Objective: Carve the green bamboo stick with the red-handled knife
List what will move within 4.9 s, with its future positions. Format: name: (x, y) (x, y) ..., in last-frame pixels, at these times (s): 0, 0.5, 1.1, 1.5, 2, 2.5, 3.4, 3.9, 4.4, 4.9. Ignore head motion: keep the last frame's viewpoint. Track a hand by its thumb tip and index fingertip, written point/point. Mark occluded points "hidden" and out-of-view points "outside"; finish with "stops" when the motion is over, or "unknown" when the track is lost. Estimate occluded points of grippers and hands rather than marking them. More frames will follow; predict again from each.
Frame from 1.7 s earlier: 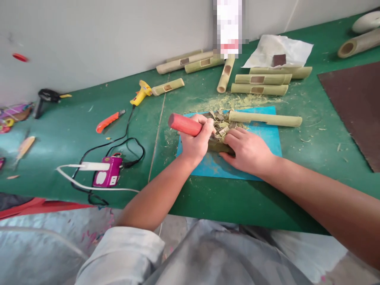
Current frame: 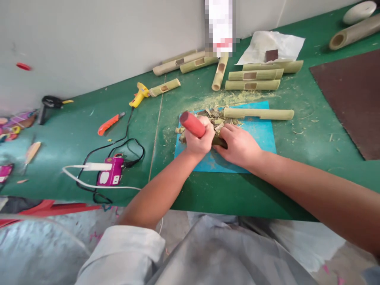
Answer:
red-handled carving knife: (196, 127) (197, 127) (196, 128) (201, 121) (209, 113) (202, 119) (199, 118) (197, 122) stops
left hand: (215, 123)/(207, 134) (216, 119)/(211, 131) (215, 121)/(211, 131) (219, 115)/(213, 127) (222, 114)/(211, 123) (220, 115)/(211, 126) (219, 112)/(213, 125) (217, 114)/(212, 126) stops

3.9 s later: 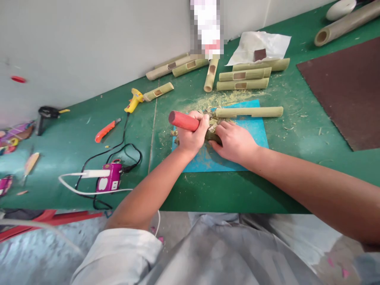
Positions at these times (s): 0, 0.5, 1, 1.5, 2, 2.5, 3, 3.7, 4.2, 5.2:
red-handled carving knife: (189, 123) (189, 125) (190, 125) (187, 121) (196, 119) (177, 110) (189, 120) (187, 120) (191, 122) (180, 133)
left hand: (208, 115)/(205, 127) (208, 116)/(205, 128) (207, 116)/(205, 126) (206, 114)/(204, 125) (213, 113)/(206, 125) (196, 100)/(194, 119) (206, 113)/(204, 127) (204, 112)/(204, 126) (212, 113)/(205, 127) (197, 125)/(198, 133)

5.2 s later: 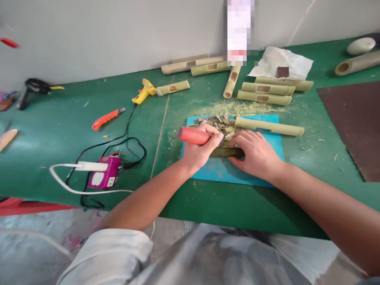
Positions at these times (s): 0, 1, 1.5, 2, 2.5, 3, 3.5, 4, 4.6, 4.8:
red-handled carving knife: (200, 138) (204, 152) (201, 148) (205, 152) (203, 153) (192, 145) (200, 151) (201, 151) (203, 152) (210, 146)
dark green bamboo stick: (229, 152) (233, 151) (232, 154) (230, 160) (229, 160) (227, 155) (228, 157) stops
left hand: (223, 134)/(218, 140) (226, 148)/(223, 146) (225, 143)/(220, 144) (226, 147)/(222, 152) (224, 147)/(221, 151) (216, 144)/(215, 146) (226, 151)/(220, 150) (226, 149)/(220, 150) (225, 146)/(222, 149) (230, 141)/(224, 148)
right hand: (230, 156)/(230, 148) (231, 158)/(231, 148) (230, 161)/(235, 159) (224, 162)/(231, 164) (224, 163)/(232, 164) (228, 161)/(230, 156) (225, 160)/(230, 160) (224, 160)/(231, 160) stops

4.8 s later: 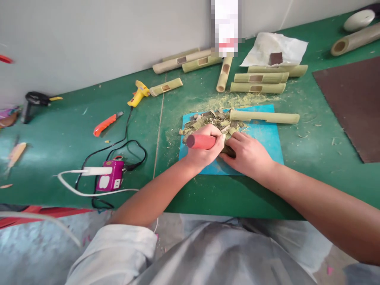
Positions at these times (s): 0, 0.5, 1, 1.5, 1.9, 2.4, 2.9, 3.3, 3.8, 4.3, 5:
red-handled carving knife: (206, 142) (214, 129) (216, 130) (205, 132) (207, 134) (208, 134) (214, 132) (207, 130) (205, 129) (204, 130) (204, 122)
left hand: (225, 135)/(220, 142) (229, 124)/(220, 134) (229, 122)/(216, 135) (225, 122)/(220, 134) (225, 124)/(222, 135) (230, 124)/(222, 135) (233, 121)/(218, 134) (226, 118)/(217, 134) (222, 119)/(216, 134) (223, 119)/(217, 134) (224, 115)/(217, 133)
right hand: (222, 153)/(227, 151) (227, 152)/(230, 152) (227, 149)/(231, 152) (229, 149)/(232, 152) (230, 148)/(229, 149) (228, 149)/(229, 149) (227, 146)/(230, 150) (226, 151)/(227, 149) (225, 152)/(226, 149) (226, 152)/(226, 149) (226, 149)/(227, 149)

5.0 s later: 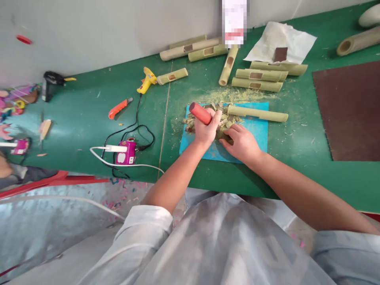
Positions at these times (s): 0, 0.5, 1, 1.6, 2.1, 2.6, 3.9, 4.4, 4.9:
red-handled carving knife: (204, 116) (206, 119) (209, 128) (205, 117) (201, 120) (191, 138) (188, 136) (186, 132) (192, 135)
dark green bamboo stick: (224, 136) (224, 136) (225, 137) (224, 135) (223, 136) (215, 142) (214, 141) (213, 141) (218, 143)
left hand: (220, 111)/(214, 125) (222, 113)/(217, 125) (227, 123)/(221, 128) (222, 112)/(214, 124) (219, 112)/(216, 122) (207, 134)/(209, 133) (203, 127)/(205, 130) (184, 124)/(199, 128) (207, 130)/(206, 129)

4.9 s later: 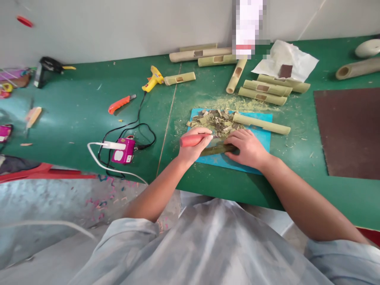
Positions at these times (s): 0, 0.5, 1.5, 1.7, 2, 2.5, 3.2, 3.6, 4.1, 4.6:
red-handled carving knife: (197, 139) (207, 139) (210, 140) (213, 134) (211, 132) (213, 134) (210, 127) (213, 127) (215, 134) (211, 130)
left hand: (212, 135)/(211, 134) (221, 134)/(217, 140) (227, 135)/(220, 139) (229, 131)/(222, 137) (225, 127)/(220, 134) (227, 130)/(221, 136) (228, 127)/(217, 137) (230, 126)/(221, 135) (231, 132)/(223, 138) (227, 127)/(221, 136)

